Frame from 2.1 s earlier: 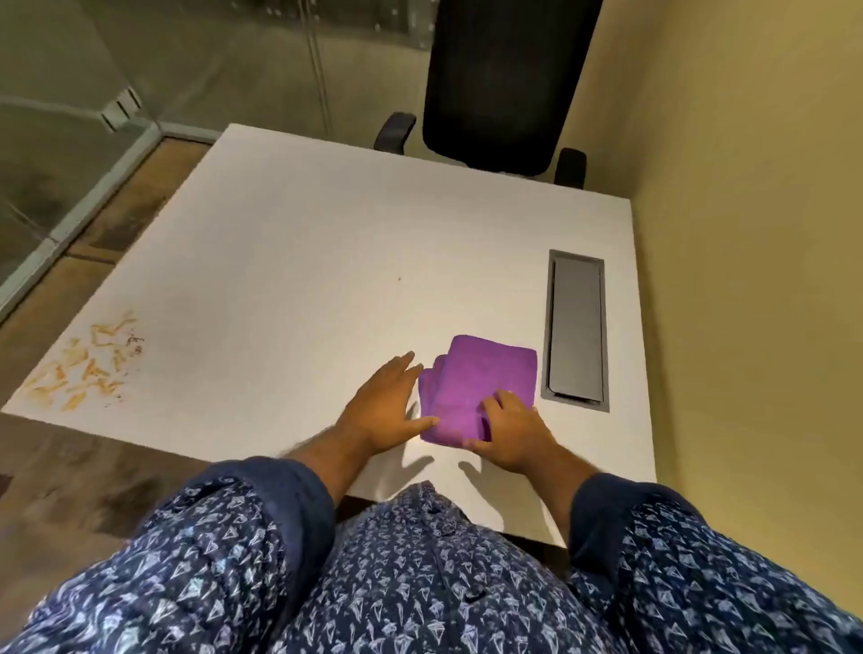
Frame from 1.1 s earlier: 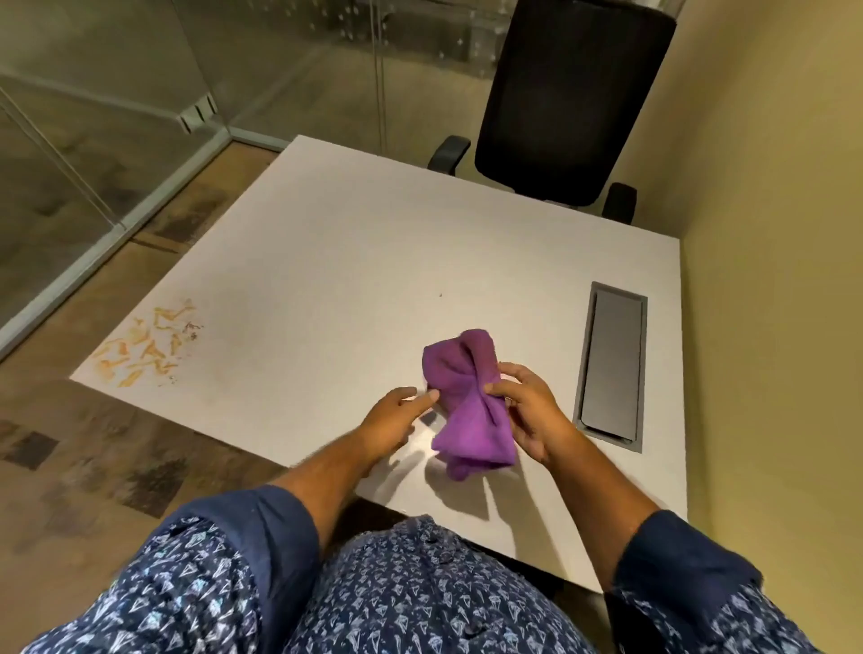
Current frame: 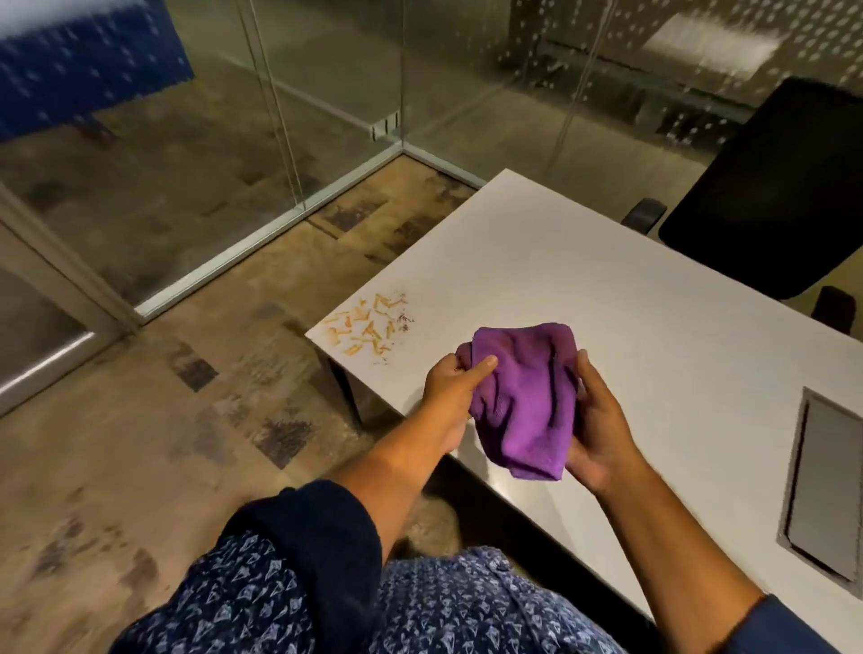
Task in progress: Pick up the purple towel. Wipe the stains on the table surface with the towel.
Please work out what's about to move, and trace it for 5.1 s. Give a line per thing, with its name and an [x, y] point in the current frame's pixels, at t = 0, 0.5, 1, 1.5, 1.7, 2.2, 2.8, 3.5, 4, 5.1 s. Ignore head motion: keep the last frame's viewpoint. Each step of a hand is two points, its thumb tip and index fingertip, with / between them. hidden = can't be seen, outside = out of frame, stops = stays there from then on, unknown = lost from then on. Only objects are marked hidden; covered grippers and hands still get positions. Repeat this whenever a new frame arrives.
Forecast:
purple towel: [523, 398] [471, 368] [447, 302] [451, 316] [447, 340] [433, 365] [378, 361] [366, 344] [407, 341] [401, 359]
left hand: [495, 365]/[491, 360] [436, 332]/[446, 341] [409, 272]/[413, 269] [408, 252]/[414, 250] [418, 264]/[427, 261] [438, 280]/[457, 275] [439, 272]/[453, 278] stops
right hand: [553, 370]/[516, 367] [475, 375]/[464, 339] [455, 300]/[449, 283] [428, 298]/[455, 300] [419, 323]/[450, 325] [390, 353]/[416, 350] [351, 336]/[372, 346] [361, 331]/[382, 340] [409, 306]/[428, 322] [412, 327]/[431, 339]

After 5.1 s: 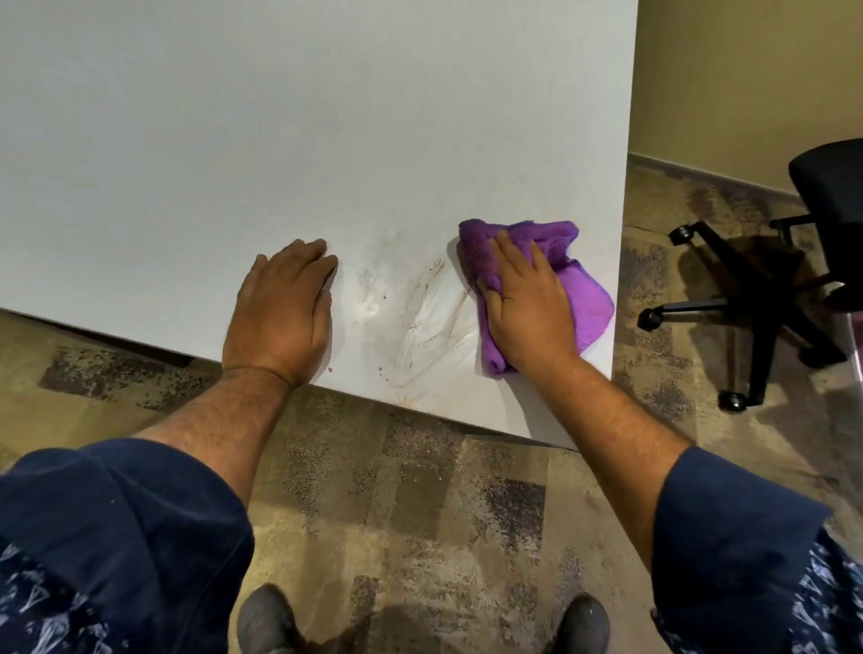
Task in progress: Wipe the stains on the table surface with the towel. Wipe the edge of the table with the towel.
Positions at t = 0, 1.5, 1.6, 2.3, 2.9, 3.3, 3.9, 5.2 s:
purple towel: [531, 287] [464, 405] [513, 407] [573, 316] [519, 337] [539, 261] [424, 436] [488, 588]
left hand: [318, 287]/[326, 257] [313, 283]/[323, 258] [313, 282]/[324, 256] [314, 287]/[324, 259] [313, 292]/[326, 262] [311, 301]/[326, 262] [329, 304]/[351, 272] [637, 419]/[627, 416]
right hand: [489, 278]/[495, 239] [444, 432]/[418, 406] [491, 408]/[464, 401] [537, 348]/[531, 292] [547, 316]/[527, 309] [489, 253]/[490, 230] [441, 426]/[424, 408] [501, 607]/[521, 593]

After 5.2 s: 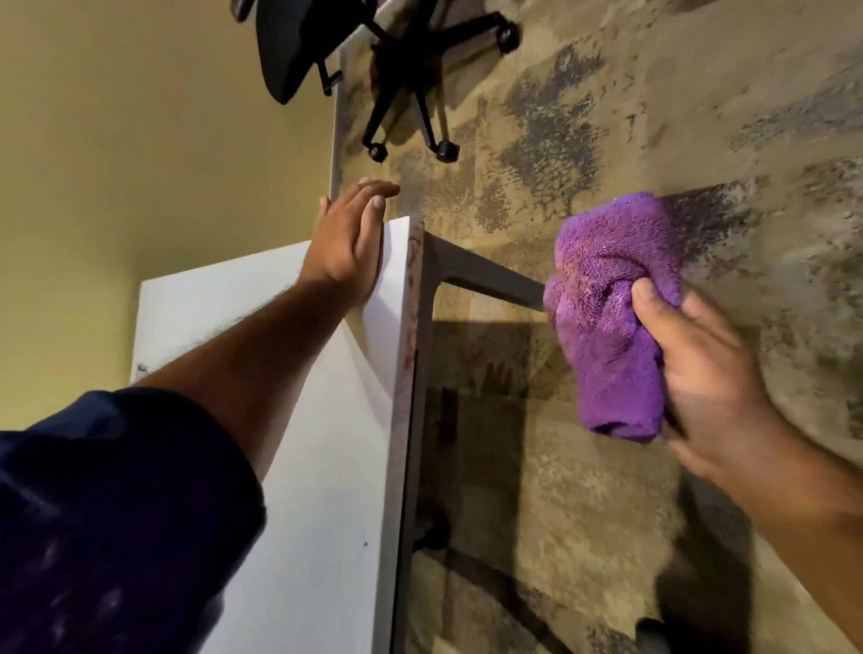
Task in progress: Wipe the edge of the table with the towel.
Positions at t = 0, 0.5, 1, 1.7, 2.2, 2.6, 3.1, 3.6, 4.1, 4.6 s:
purple towel: [614, 313] [442, 255] [423, 357] [454, 478] [456, 313] [433, 338] [435, 427] [452, 279] [432, 438] [489, 387]
left hand: [372, 198]/[399, 197] [377, 201]/[396, 198] [378, 206]/[396, 203] [359, 205]/[366, 203] [370, 210]/[386, 236] [401, 240]/[400, 235] [403, 264]/[390, 221] [373, 271]/[383, 231] [373, 268]/[383, 227] [375, 267]/[380, 221]
right hand: [635, 290]/[609, 266] [448, 256]/[444, 219] [443, 388]/[411, 324] [484, 475]/[450, 423] [484, 326]/[454, 249] [450, 354]/[425, 289] [453, 443]/[412, 391] [469, 288]/[447, 229] [442, 444]/[409, 419] [509, 379]/[489, 330]

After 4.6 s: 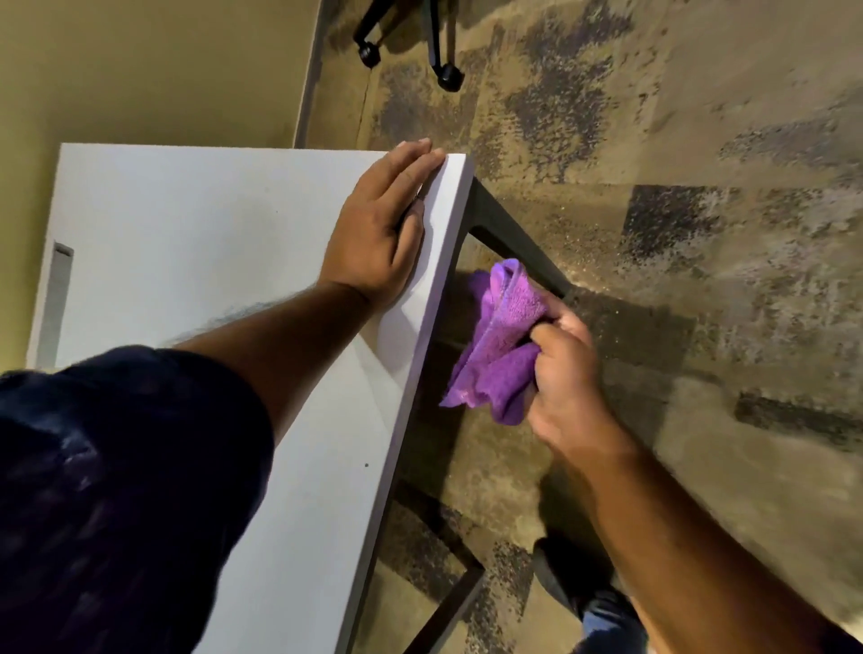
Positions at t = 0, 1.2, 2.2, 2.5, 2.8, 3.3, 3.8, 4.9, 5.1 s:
purple towel: [499, 342] [403, 89] [397, 56] [456, 54] [443, 94] [368, 175] [426, 152] [439, 148] [491, 134]
left hand: [418, 203]/[430, 154] [379, 185]/[341, 151] [346, 169]/[298, 193] [343, 162]/[294, 182] [345, 170]/[295, 185] [346, 174]/[304, 198] [343, 176]/[302, 195] [353, 176]/[316, 200] [353, 171]/[316, 197]
right hand: [519, 338]/[510, 290] [411, 55]/[376, 52] [393, 36]/[377, 56] [449, 45]/[428, 55] [454, 95]/[407, 85] [394, 172]/[354, 174] [462, 149]/[420, 162] [498, 140]/[439, 157] [531, 118]/[487, 134]

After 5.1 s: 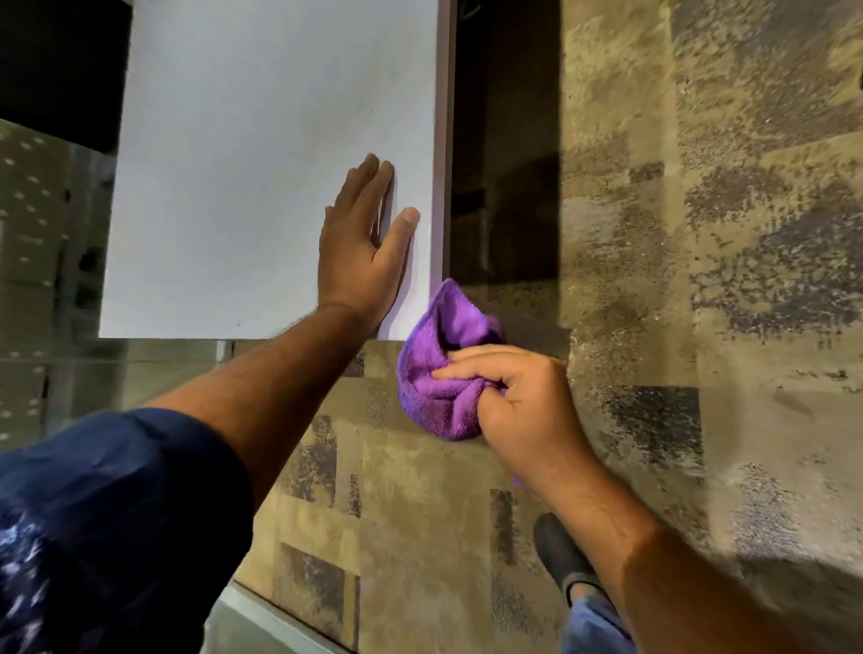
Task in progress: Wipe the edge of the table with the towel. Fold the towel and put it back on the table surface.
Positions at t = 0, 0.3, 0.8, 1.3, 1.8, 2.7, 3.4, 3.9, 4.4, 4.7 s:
purple towel: [449, 361] [497, 400] hidden hidden hidden hidden hidden outside outside outside
left hand: [409, 207]/[386, 167] [405, 222]/[388, 196] unknown
right hand: [483, 390]/[438, 363] [525, 376]/[492, 316] unknown

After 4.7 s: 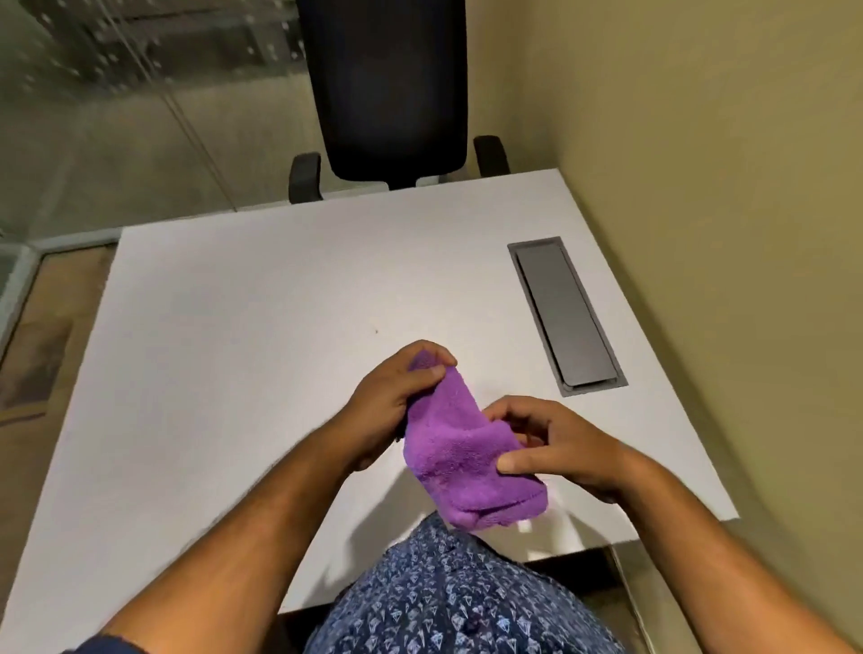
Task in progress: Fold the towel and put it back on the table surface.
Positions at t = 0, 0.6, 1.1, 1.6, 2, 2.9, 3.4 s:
purple towel: [465, 449] [509, 380] [522, 424] [499, 412] [510, 428] [538, 430] [532, 418]
left hand: [442, 372]/[453, 370] [506, 363]/[513, 359] [531, 380]/[526, 403] [475, 371]/[494, 385] [481, 392]/[471, 398] [535, 424]/[515, 403] [527, 443]/[498, 391]
right hand: [499, 467]/[481, 430] [534, 425]/[513, 366] [528, 405]/[502, 413] [522, 394]/[505, 386] [527, 394]/[543, 379] [558, 437]/[563, 395] [550, 427]/[549, 410]

